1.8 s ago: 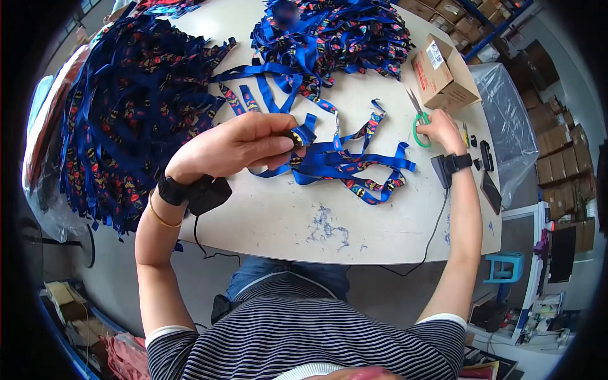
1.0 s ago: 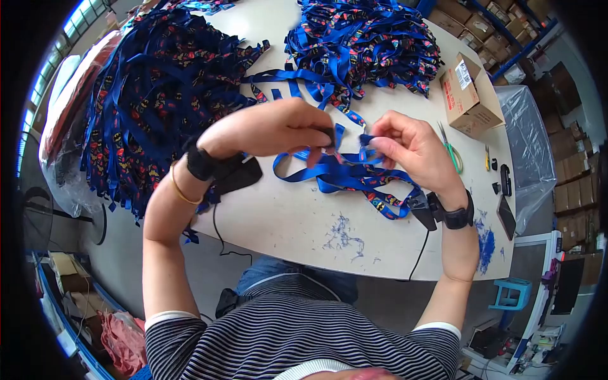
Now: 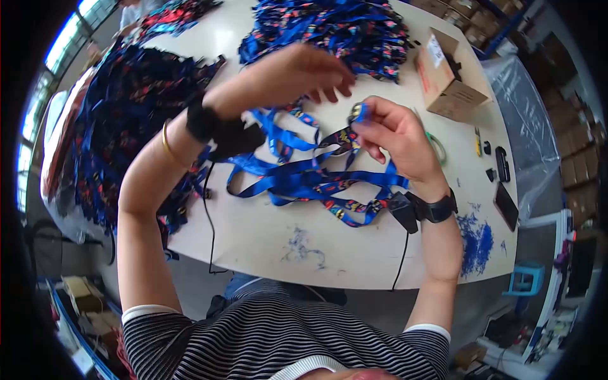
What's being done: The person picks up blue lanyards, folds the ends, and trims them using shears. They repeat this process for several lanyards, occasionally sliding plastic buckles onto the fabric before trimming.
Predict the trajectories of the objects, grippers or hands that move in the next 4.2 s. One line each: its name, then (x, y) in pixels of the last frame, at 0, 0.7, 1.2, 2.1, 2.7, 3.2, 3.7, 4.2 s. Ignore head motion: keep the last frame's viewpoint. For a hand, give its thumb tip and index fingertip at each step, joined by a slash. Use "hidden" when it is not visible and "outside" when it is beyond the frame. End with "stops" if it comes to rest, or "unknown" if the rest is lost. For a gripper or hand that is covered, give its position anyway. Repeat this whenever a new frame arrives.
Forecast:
blue printed lanyard: (309, 163) (273, 172) (281, 192) (248, 201) (246, 179) (240, 156) (244, 174) (240, 197)
left hand: (341, 83)/(353, 84) (269, 166)/(259, 167) (274, 181)/(278, 172) (252, 187)/(255, 189) (246, 151)/(249, 156) (237, 141)/(240, 140) (239, 147)/(245, 147) (243, 172)/(252, 174)
right hand: (357, 123)/(353, 122) (292, 164)/(294, 157) (291, 176)/(301, 186) (294, 286)/(295, 279) (291, 276)/(292, 271) (298, 271)/(299, 265) (309, 264)/(310, 253) (365, 349)/(361, 333)

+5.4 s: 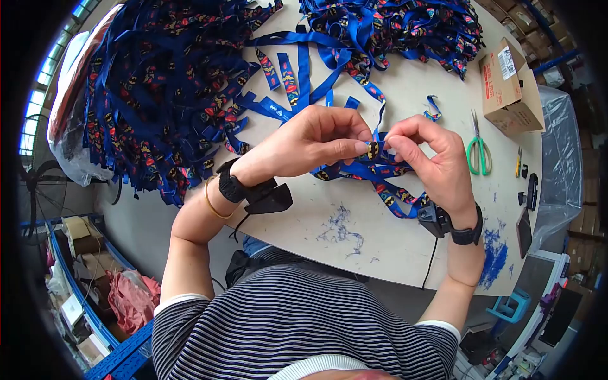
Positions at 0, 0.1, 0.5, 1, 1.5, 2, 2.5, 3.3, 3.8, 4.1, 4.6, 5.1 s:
left hand: (366, 148)/(370, 147) (365, 151)/(369, 150) (359, 148)/(370, 143) (360, 151)/(360, 152) (353, 168)/(364, 145) (355, 157)/(362, 143) (357, 150)/(355, 151) (359, 149)/(357, 153) (360, 149)/(357, 156) (358, 147)/(356, 153) (360, 155)/(355, 159) (361, 156)/(358, 162)
right hand: (392, 141)/(395, 141) (390, 145)/(390, 139) (384, 147)/(385, 137) (382, 150)/(382, 141) (380, 150)/(380, 136) (378, 154)/(378, 143) (378, 158)/(377, 142) (380, 160)/(380, 150) (381, 161)/(384, 153) (387, 157)/(391, 150) (370, 155)/(374, 143) (391, 140)/(397, 130)

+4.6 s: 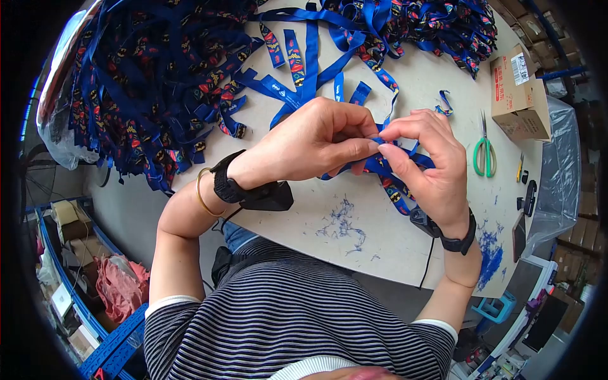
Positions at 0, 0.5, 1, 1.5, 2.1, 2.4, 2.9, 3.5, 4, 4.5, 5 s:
green-handled shears: (485, 146) (485, 146) (485, 146) (485, 146) (485, 146) (484, 144) (489, 123) (397, 160) (383, 153) (388, 146) (437, 125)
blue printed lanyard: (369, 156) (369, 162) (364, 165) (372, 162) (367, 132) (354, 123) (353, 103) (335, 97) (345, 133) (349, 140) (373, 148)
left hand: (378, 147)/(371, 151) (380, 149)/(374, 155) (380, 149)/(376, 152) (379, 148)/(386, 145) (393, 97)/(398, 96) (402, 88)/(401, 88) (357, 53)/(362, 61) (330, 56)/(334, 59) (352, 101)/(355, 97) (359, 112)/(362, 110) (368, 122)/(371, 122)
right hand: (389, 149)/(395, 135) (413, 134)/(420, 123) (414, 135)/(421, 124) (401, 149)/(409, 147) (485, 156)/(497, 162) (486, 158)/(496, 163) (519, 175)/(453, 138) (466, 213)/(376, 192) (398, 218)/(352, 173) (434, 194)/(364, 174) (402, 153)/(413, 123)

